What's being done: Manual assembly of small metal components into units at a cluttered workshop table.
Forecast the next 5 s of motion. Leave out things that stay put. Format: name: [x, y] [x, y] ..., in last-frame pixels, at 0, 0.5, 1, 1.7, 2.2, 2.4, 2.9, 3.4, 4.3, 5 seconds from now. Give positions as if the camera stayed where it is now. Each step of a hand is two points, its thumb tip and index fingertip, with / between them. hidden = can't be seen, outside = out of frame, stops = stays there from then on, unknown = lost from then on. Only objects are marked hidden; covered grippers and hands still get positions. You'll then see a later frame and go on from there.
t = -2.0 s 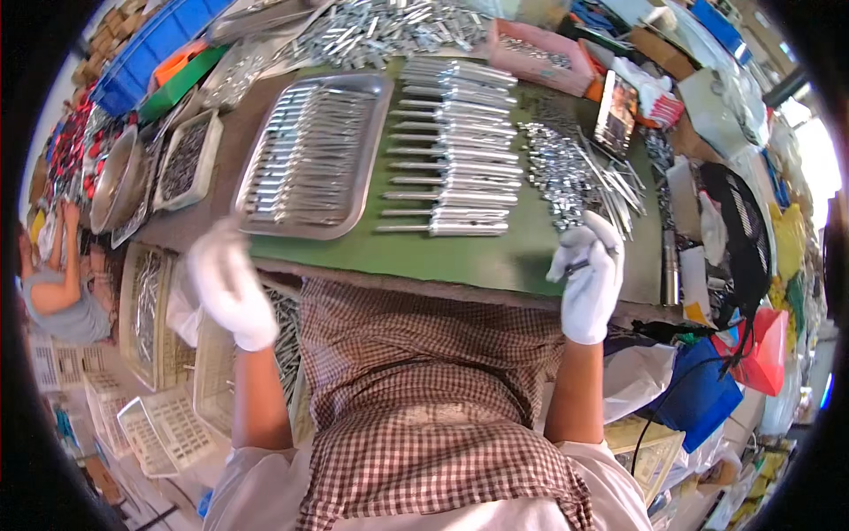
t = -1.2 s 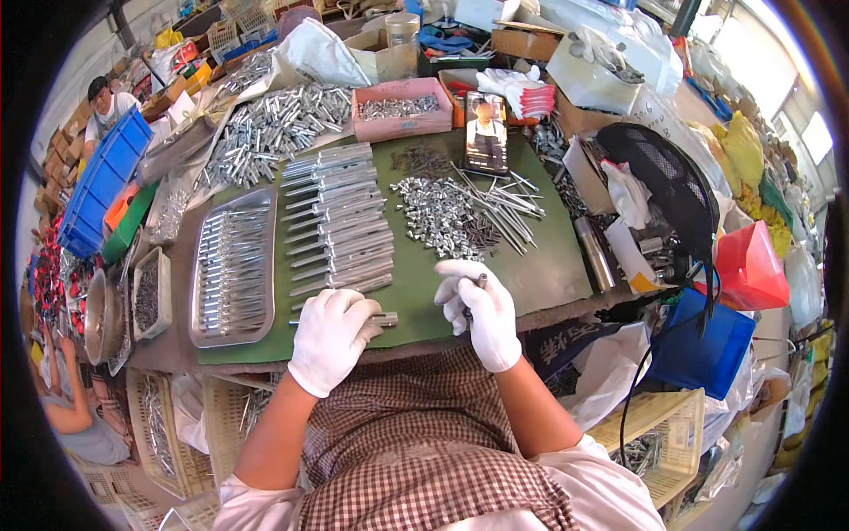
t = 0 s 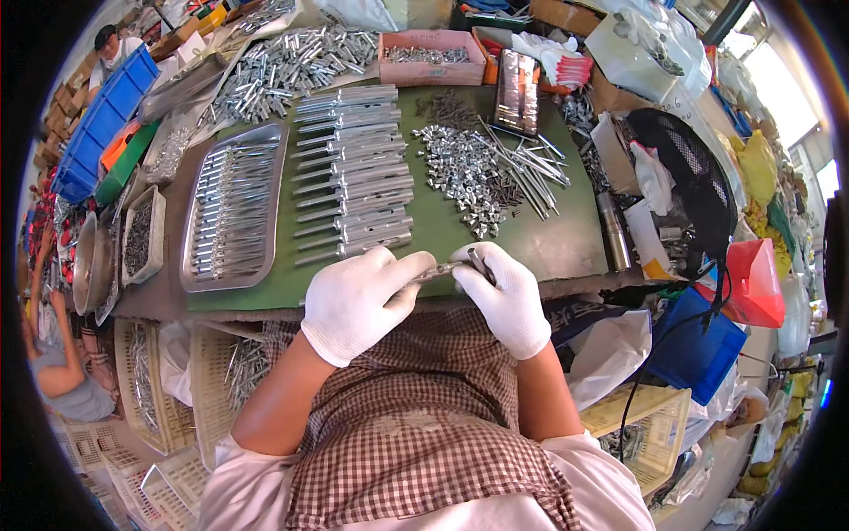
short dark metal punch tool: [480, 264] [468, 178] [473, 268] [502, 232] [491, 264] [481, 278] [461, 279] [487, 242] [518, 239] [456, 232]
steel rod with cylindrical sleeve: [395, 284] [399, 289] [402, 285] [400, 290] [400, 288] [398, 289] [397, 291] [395, 289] [333, 301] hidden
left hand: [410, 287]/[425, 266] [425, 289]/[433, 275] [423, 294]/[433, 277] [422, 291]/[432, 275] [423, 290]/[433, 273] [424, 290]/[434, 273] [425, 294]/[436, 272] [424, 294]/[436, 276] [362, 301]/[355, 282] [367, 273]/[369, 247]
right hand: [458, 272]/[459, 264] [468, 182]/[469, 175] [461, 267]/[461, 257] [488, 231]/[502, 222] [477, 264]/[483, 254] [467, 277]/[470, 268] [455, 279]/[461, 271] [485, 227]/[456, 243] [538, 213]/[502, 249] [433, 234]/[429, 234]

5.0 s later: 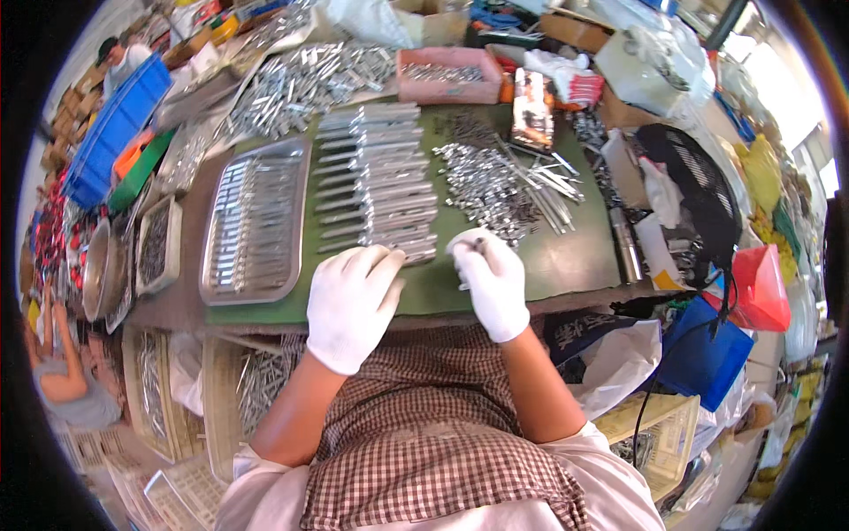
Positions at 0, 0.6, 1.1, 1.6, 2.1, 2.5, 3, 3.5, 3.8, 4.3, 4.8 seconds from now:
short dark metal punch tool: [479, 248] [490, 256] [490, 266] [530, 291] [508, 331] [509, 315] [509, 317] [509, 249] [507, 272] [493, 275] [518, 249]
steel rod with cylindrical sleeve: [390, 259] [392, 249] [424, 289] [465, 299] [491, 316] [485, 299] [483, 300] [464, 264] [421, 276] [426, 294] [410, 307]
left hand: [393, 288]/[396, 263] [381, 270]/[373, 246] [442, 307]/[444, 278] [483, 313]/[466, 269] [423, 332]/[441, 263] [414, 315]/[445, 267] [402, 304]/[440, 261] [460, 275]/[467, 258] [432, 290]/[427, 263] [423, 303]/[440, 274] [434, 308]/[444, 292]
right hand: [457, 251]/[453, 250] [474, 257]/[457, 238] [476, 271]/[459, 270] [488, 310]/[482, 268] [462, 343]/[474, 308] [458, 320]/[471, 286] [451, 313]/[464, 286] [478, 255]/[476, 242] [492, 270]/[473, 260] [473, 283]/[470, 280] [498, 249]/[501, 246]

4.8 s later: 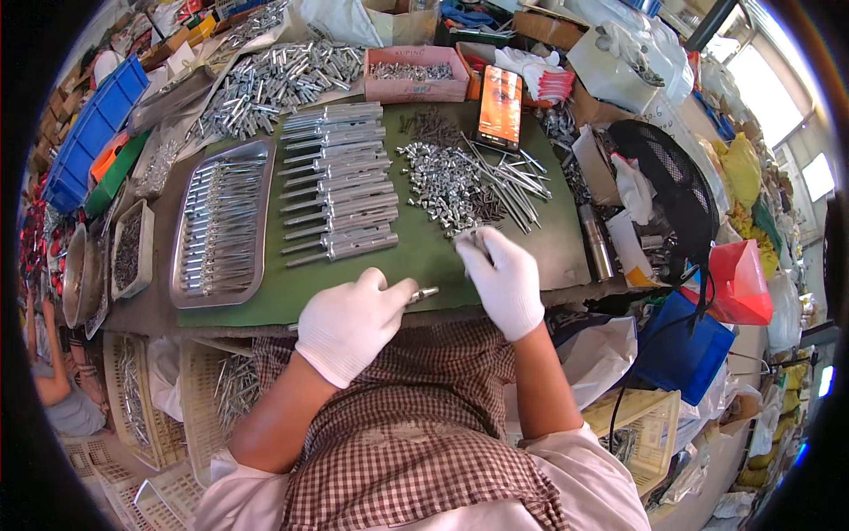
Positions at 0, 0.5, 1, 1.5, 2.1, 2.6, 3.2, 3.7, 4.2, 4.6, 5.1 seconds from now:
short dark metal punch tool: [482, 247] [468, 167] [454, 293] [445, 301] [489, 253] [495, 269] [460, 295] [448, 294] [469, 268] [494, 259] [498, 275]
steel rod with cylindrical sleeve: [371, 308] [378, 307] [388, 310] [386, 313] [393, 309] [392, 310] [386, 311] [388, 311] [386, 311] [386, 309] [404, 303]
left hand: [397, 308]/[406, 292] [405, 306]/[413, 293] [417, 311]/[423, 292] [416, 314]/[424, 292] [416, 310]/[423, 294] [416, 311]/[423, 296] [420, 310]/[424, 291] [417, 315]/[428, 294] [414, 310]/[423, 292] [420, 313]/[432, 289] [426, 303]/[422, 298]
right hand: [461, 248]/[465, 244] [466, 176]/[471, 170] [443, 294]/[446, 283] [443, 303]/[446, 293] [479, 255]/[486, 248] [483, 271]/[490, 266] [450, 297]/[452, 288] [449, 297]/[457, 291] [452, 283]/[454, 266] [514, 235]/[482, 277] [512, 247]/[486, 294]

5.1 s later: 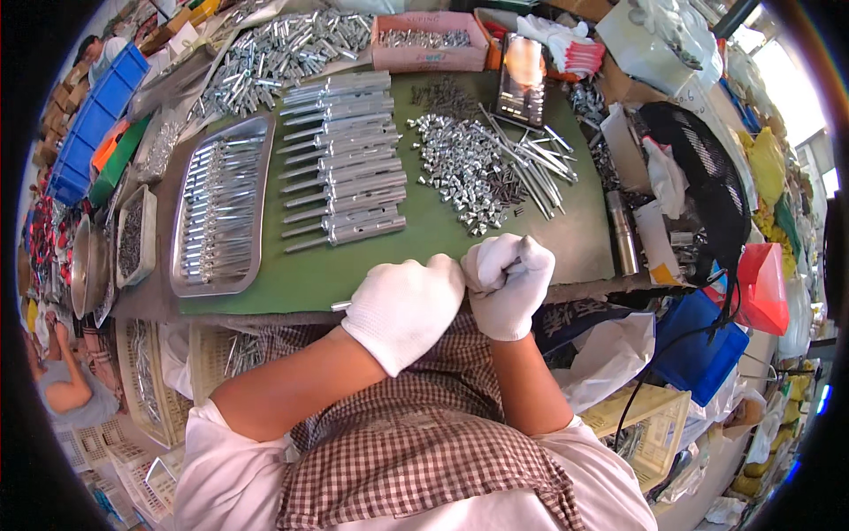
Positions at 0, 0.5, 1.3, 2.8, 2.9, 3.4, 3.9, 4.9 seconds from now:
short dark metal punch tool: [512, 264] [520, 246] [474, 239] [486, 252] [488, 257] [490, 259] [506, 239] [467, 279]
steel rod with cylindrical sleeve: [409, 291] [268, 325] hidden hidden hidden hidden hidden hidden
steel rod with cylindrical sleeve: [354, 234] [354, 234] [349, 234] [399, 258] [397, 264] [399, 273] [393, 289] [399, 292]
left hand: [434, 289]/[430, 284] [292, 317]/[278, 300] [345, 262]/[348, 240] [413, 279]/[413, 247] [410, 280]/[412, 245] [405, 284]/[433, 252] [422, 288]/[432, 270] [426, 288]/[437, 268]
right hand: [529, 234]/[498, 284] [544, 212]/[508, 257] [443, 243]/[432, 242] [457, 250]/[439, 241] [460, 253]/[442, 245] [463, 264]/[460, 256] [489, 240]/[489, 231] [462, 279]/[466, 268]

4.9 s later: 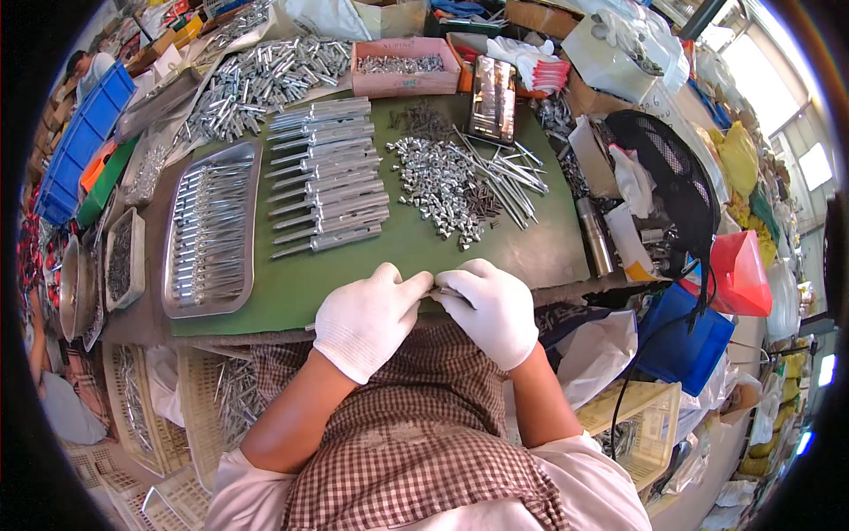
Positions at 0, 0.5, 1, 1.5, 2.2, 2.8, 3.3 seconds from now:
short dark metal punch tool: [451, 292] [472, 249] [478, 271] [447, 285] [491, 251] [501, 249] [453, 223]
steel rod with cylindrical sleeve: [387, 307] [387, 302] [387, 298] [385, 304] [382, 305] [370, 299] [242, 380]
left hand: [413, 302]/[422, 283] [413, 301]/[422, 285] [415, 299]/[423, 281] [416, 306]/[422, 291] [419, 302]/[425, 285] [402, 305]/[402, 288] [259, 379]/[254, 363]
right hand: [446, 292]/[449, 282] [467, 253]/[470, 250] [462, 277]/[460, 258] [442, 292]/[444, 277] [507, 225]/[475, 260] [520, 222]/[491, 267] [427, 226]/[416, 224]

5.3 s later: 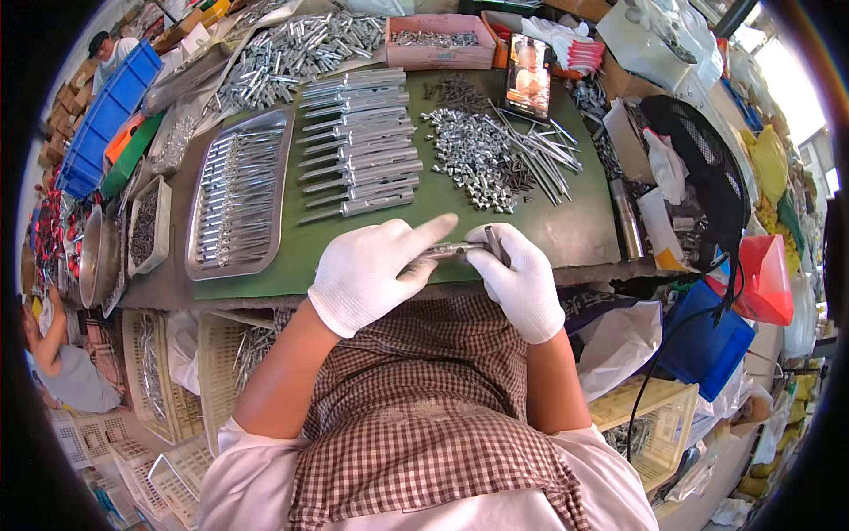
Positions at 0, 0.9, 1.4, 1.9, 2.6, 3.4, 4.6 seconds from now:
short dark metal punch tool: [494, 243] [475, 129] [484, 133] [487, 145] [483, 265] [509, 228] [498, 221]
steel rod with cylindrical sleeve: [422, 254] [418, 277] stops
left hand: [422, 264]/[443, 217] [446, 281]/[456, 263] stops
right hand: [469, 257]/[470, 244] [478, 135]/[475, 129] [485, 140]/[481, 132] [484, 151]/[485, 145] [471, 268]/[477, 260] [500, 234]/[507, 225] [500, 221]/[501, 218]

